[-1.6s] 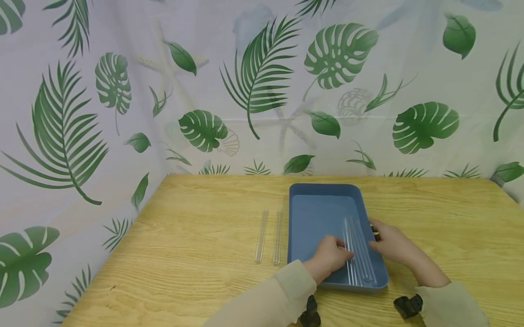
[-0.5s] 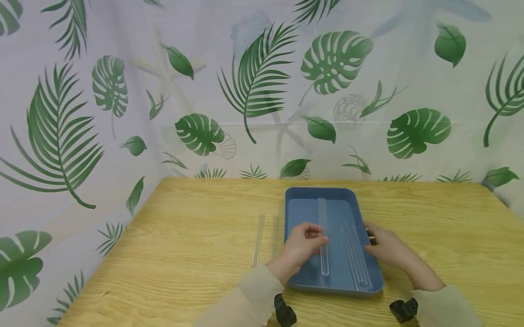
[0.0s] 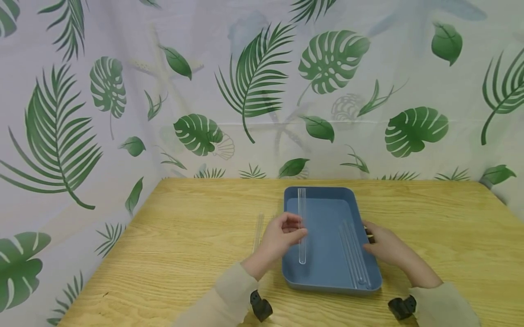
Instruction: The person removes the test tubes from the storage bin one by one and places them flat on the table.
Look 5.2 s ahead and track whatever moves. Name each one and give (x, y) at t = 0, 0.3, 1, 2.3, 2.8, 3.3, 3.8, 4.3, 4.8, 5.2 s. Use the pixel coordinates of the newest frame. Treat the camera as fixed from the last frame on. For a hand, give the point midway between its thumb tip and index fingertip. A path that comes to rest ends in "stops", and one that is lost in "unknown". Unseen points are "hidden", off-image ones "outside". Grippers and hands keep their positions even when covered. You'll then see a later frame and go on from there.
clear glass test tube: (302, 226) (287, 224) (260, 225) (239, 227) (240, 230) (241, 231) (243, 234) (243, 239) stops
left hand: (309, 220) (295, 219) (270, 220) (251, 219) (251, 220) (253, 223) stops

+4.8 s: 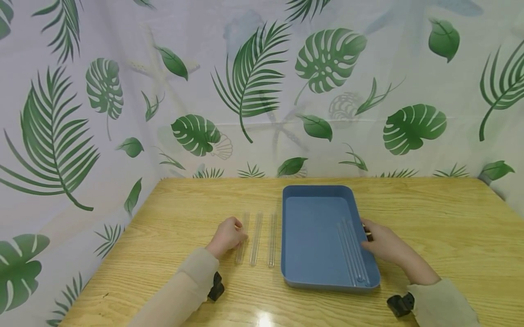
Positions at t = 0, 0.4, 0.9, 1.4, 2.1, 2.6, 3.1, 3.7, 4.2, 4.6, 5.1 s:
left hand: (255, 226) (254, 226) (253, 226) (252, 226) (253, 226) (251, 226) (251, 226) (250, 221) (256, 217) (269, 215) (288, 218)

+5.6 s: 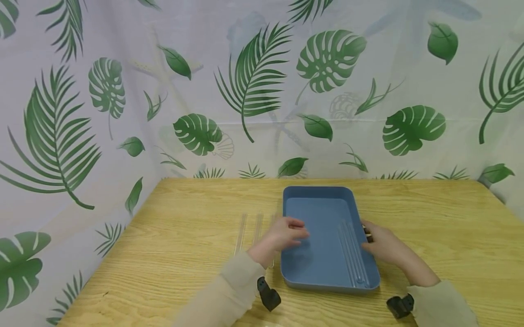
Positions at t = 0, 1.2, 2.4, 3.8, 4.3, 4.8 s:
left hand: (311, 223) (339, 236) (349, 238) (352, 245) (351, 243) (346, 238)

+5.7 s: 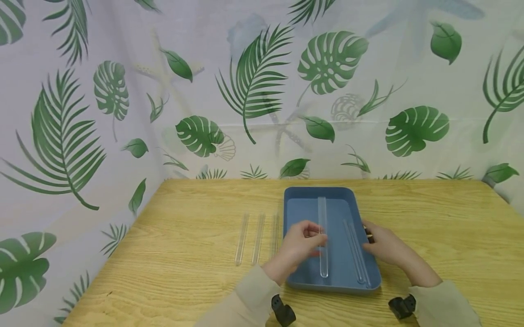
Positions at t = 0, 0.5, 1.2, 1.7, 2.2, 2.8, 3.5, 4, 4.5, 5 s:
clear glass test tube: (323, 237) (301, 228) (274, 227) (257, 228) (243, 227) (227, 231) (227, 237) stops
left hand: (330, 228) (308, 219) (282, 218) (267, 219) (254, 219) (240, 222) (240, 228) stops

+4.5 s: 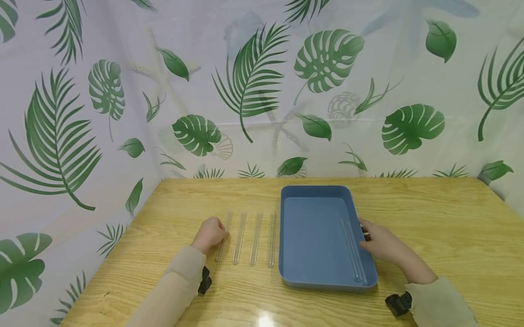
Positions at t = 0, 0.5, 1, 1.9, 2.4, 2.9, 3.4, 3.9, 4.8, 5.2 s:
left hand: (238, 229) (237, 229) (235, 228) (233, 228) (232, 220) (244, 214) (259, 213) (270, 215) (298, 217) (311, 221)

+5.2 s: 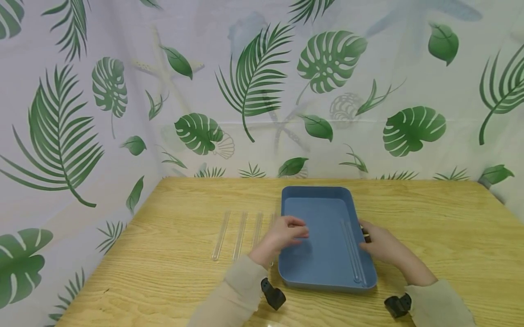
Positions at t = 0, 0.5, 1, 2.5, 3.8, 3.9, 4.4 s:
left hand: (312, 221) (323, 226) (333, 231) (352, 241) (356, 240) stops

